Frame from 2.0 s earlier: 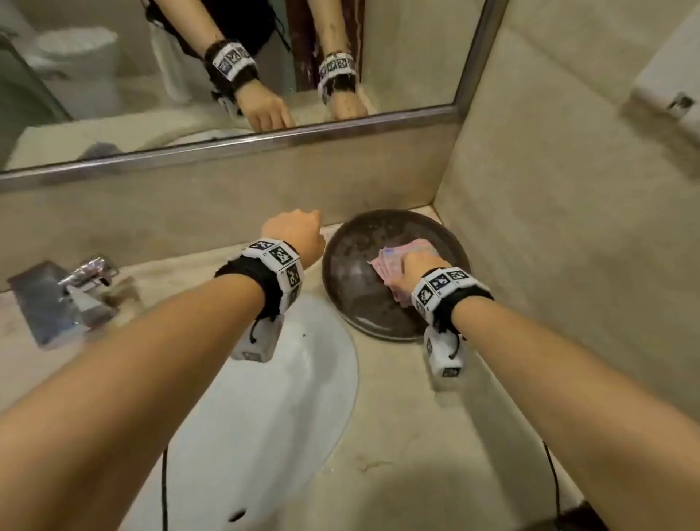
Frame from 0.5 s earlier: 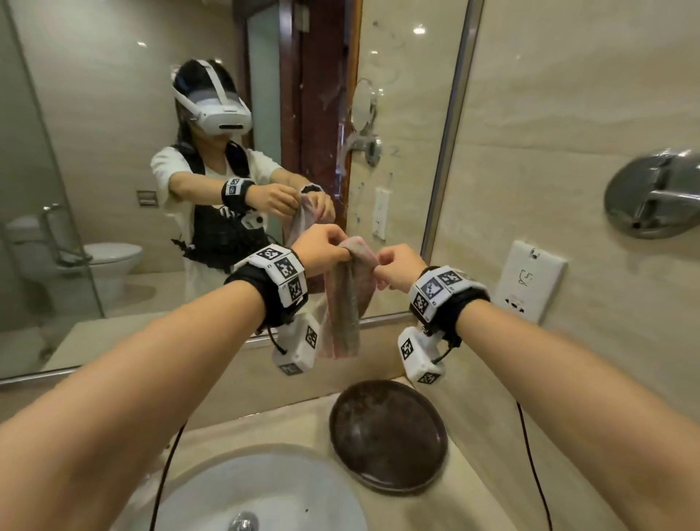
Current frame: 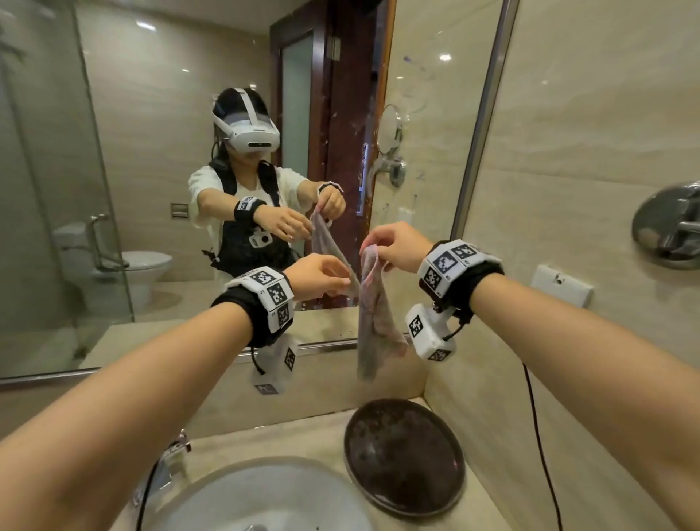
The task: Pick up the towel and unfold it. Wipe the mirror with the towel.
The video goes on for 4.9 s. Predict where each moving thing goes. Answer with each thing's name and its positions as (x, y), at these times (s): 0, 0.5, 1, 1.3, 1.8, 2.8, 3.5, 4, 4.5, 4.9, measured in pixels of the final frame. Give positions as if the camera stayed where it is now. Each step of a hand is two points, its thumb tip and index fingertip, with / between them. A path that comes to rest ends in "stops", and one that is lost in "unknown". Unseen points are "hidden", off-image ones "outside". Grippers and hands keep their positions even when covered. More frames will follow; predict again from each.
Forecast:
pink and grey towel: (375, 312) (365, 319) (347, 284) (359, 255) (436, 131) (422, 27) (434, 72) (376, 121) (361, 158) (359, 96)
left hand: (352, 280)/(351, 278) (368, 273)/(359, 273) (345, 229)/(348, 233) (350, 198)/(348, 201) (322, 136)/(323, 96) (313, 153)/(314, 128) (335, 126)/(317, 122) (310, 143)/(311, 121) (310, 183)/(315, 150) (296, 171)/(291, 145)
right hand: (374, 252)/(361, 256) (405, 248)/(405, 246) (352, 249)/(355, 254) (377, 199)/(378, 200) (444, 85)/(444, 79) (411, 22)/outside (422, 70)/(452, 51) (352, 130)/(361, 89) (345, 172)/(341, 136) (329, 113)/(331, 69)

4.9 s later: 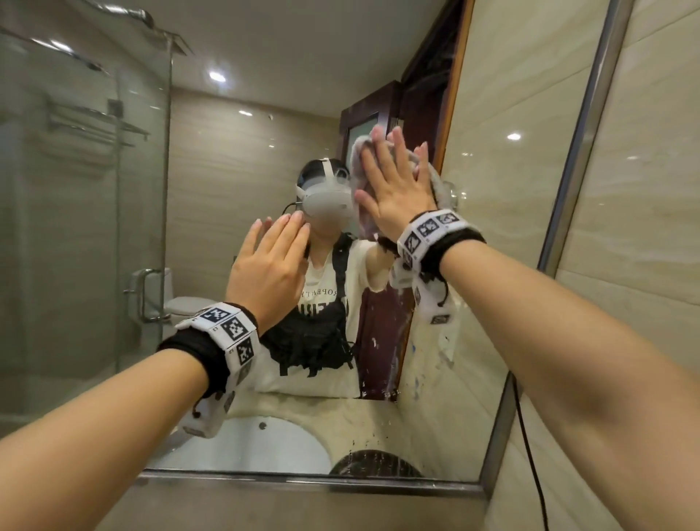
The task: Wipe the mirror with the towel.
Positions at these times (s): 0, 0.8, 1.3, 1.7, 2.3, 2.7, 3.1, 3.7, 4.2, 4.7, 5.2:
pink and grey towel: (392, 175) (395, 293) (461, 284) (437, 363) (399, 377) (392, 454) (403, 448) (450, 467) (353, 460) (408, 384) (395, 425)
left hand: (302, 259)/(301, 227) (339, 307)/(351, 271) (355, 293)/(371, 255) (364, 322)/(371, 289) (330, 360)/(350, 332) (309, 397)/(331, 376) (337, 427)/(344, 404) (358, 429)/(365, 409) (329, 426)/(335, 406) (328, 399)/(336, 368) (316, 410)/(329, 374)
right hand: (353, 193)/(360, 145) (373, 309)/(372, 266) (432, 287)/(461, 252) (410, 367)/(437, 324) (368, 389)/(380, 345) (353, 466)/(338, 435) (384, 461)/(377, 429) (440, 469)/(469, 462) (341, 492)/(339, 460) (411, 373)/(416, 344) (376, 449)/(347, 427)

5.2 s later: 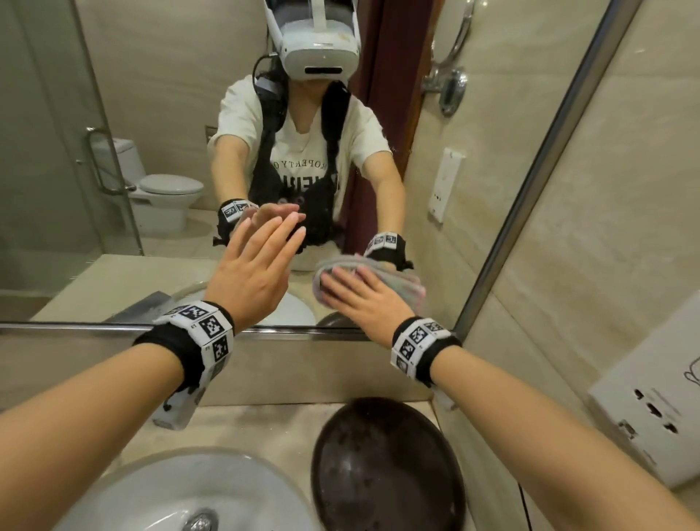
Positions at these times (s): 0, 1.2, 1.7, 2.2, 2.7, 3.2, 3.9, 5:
pink and grey towel: (374, 280) outside outside outside (416, 170) (421, 130) (390, 244) (279, 279)
left hand: (283, 263)/(296, 224) (392, 47)/outside outside outside (357, 57)/outside (331, 142)/(333, 93) (347, 231)/(346, 200) (159, 312)/(147, 288)
right hand: (353, 303)/(323, 283) outside outside outside (394, 192)/(423, 122) (400, 133)/(436, 64) (371, 264)/(388, 217) (265, 305)/(261, 269)

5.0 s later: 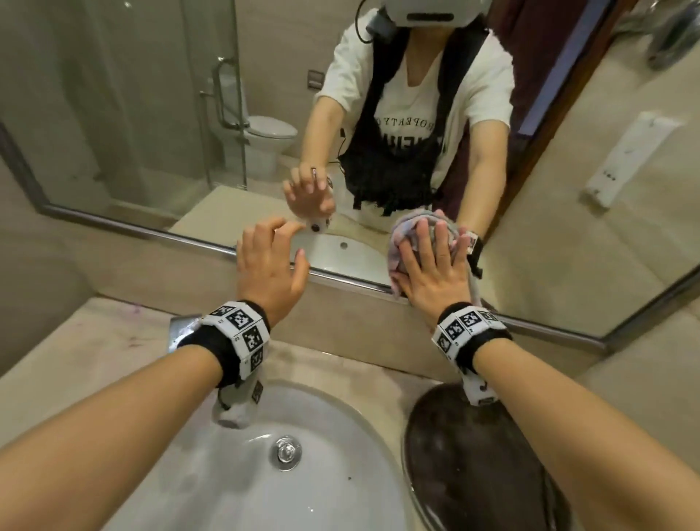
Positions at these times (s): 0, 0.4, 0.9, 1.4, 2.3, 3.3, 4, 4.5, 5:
pink and grey towel: (420, 241) (281, 222) (119, 188) (76, 179) outside outside hidden outside outside
left hand: (300, 251)/(294, 224) (131, 238)/(115, 209) outside (23, 226)/(39, 200) outside outside unknown
right hand: (394, 265)/(407, 226) (259, 242)/(237, 202) (103, 229)/(81, 186) (64, 238)/(69, 196) (69, 137)/(81, 134) outside outside unknown

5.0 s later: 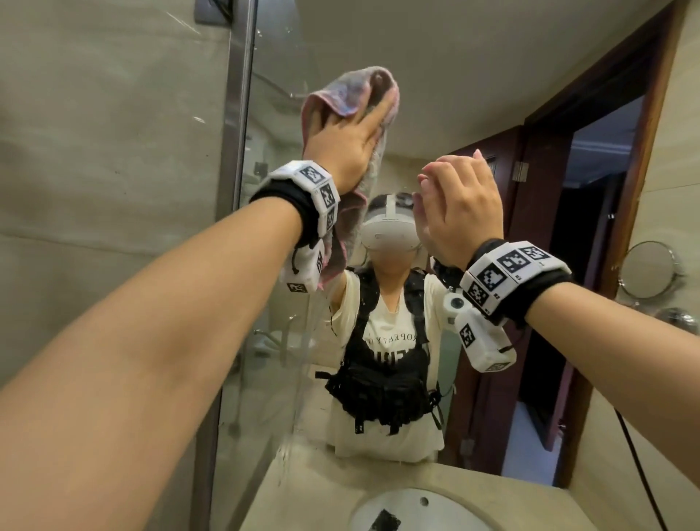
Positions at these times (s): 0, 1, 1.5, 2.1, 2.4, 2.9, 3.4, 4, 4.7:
pink and grey towel: (352, 148) (331, 222) (341, 252) (329, 268) (333, 253) (328, 304) (364, 344) (398, 285) (298, 393)
left hand: (376, 125)/(392, 84) (336, 185)/(321, 159) (371, 209)/(352, 160) (341, 212)/(317, 166) (382, 216)/(361, 163) (340, 257)/(317, 212) (402, 307)/(391, 254) (443, 235)/(431, 182) (324, 346)/(291, 309)
right hand: (427, 181)/(429, 172) (432, 224)/(434, 218) (431, 218)/(431, 215) (430, 229)/(436, 211) (437, 231)/(436, 208) (441, 233)/(434, 208) (431, 276)/(431, 237) (494, 241)/(500, 203) (418, 352)/(415, 317)

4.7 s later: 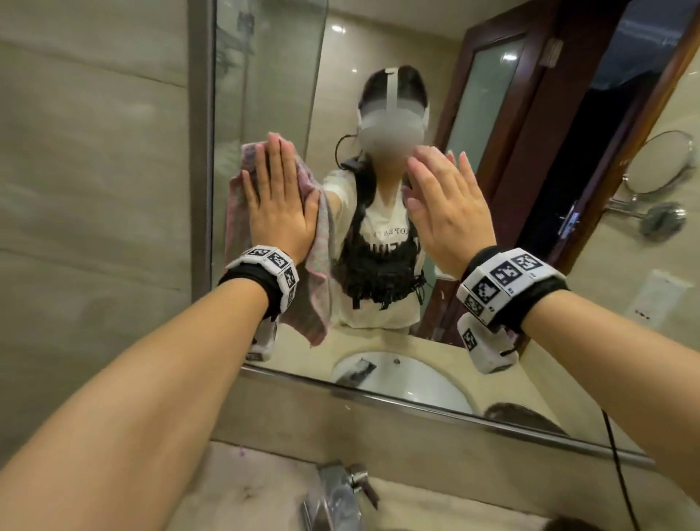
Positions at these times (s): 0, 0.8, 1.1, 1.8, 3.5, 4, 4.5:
pink and grey towel: (290, 235) (295, 289) (268, 294) (303, 353) (251, 339) (356, 361) (460, 383)
left hand: (318, 188)/(282, 148) (317, 264)/(303, 216) (303, 259)/(265, 221) (321, 332)/(309, 293) (251, 339)/(215, 344) unknown
right hand: (415, 194)/(417, 158) (382, 235)/(380, 204) (377, 271)/(375, 243) (391, 306)/(389, 278) (360, 359)/(349, 330) (449, 389)/(440, 363) (617, 431)/(599, 406)

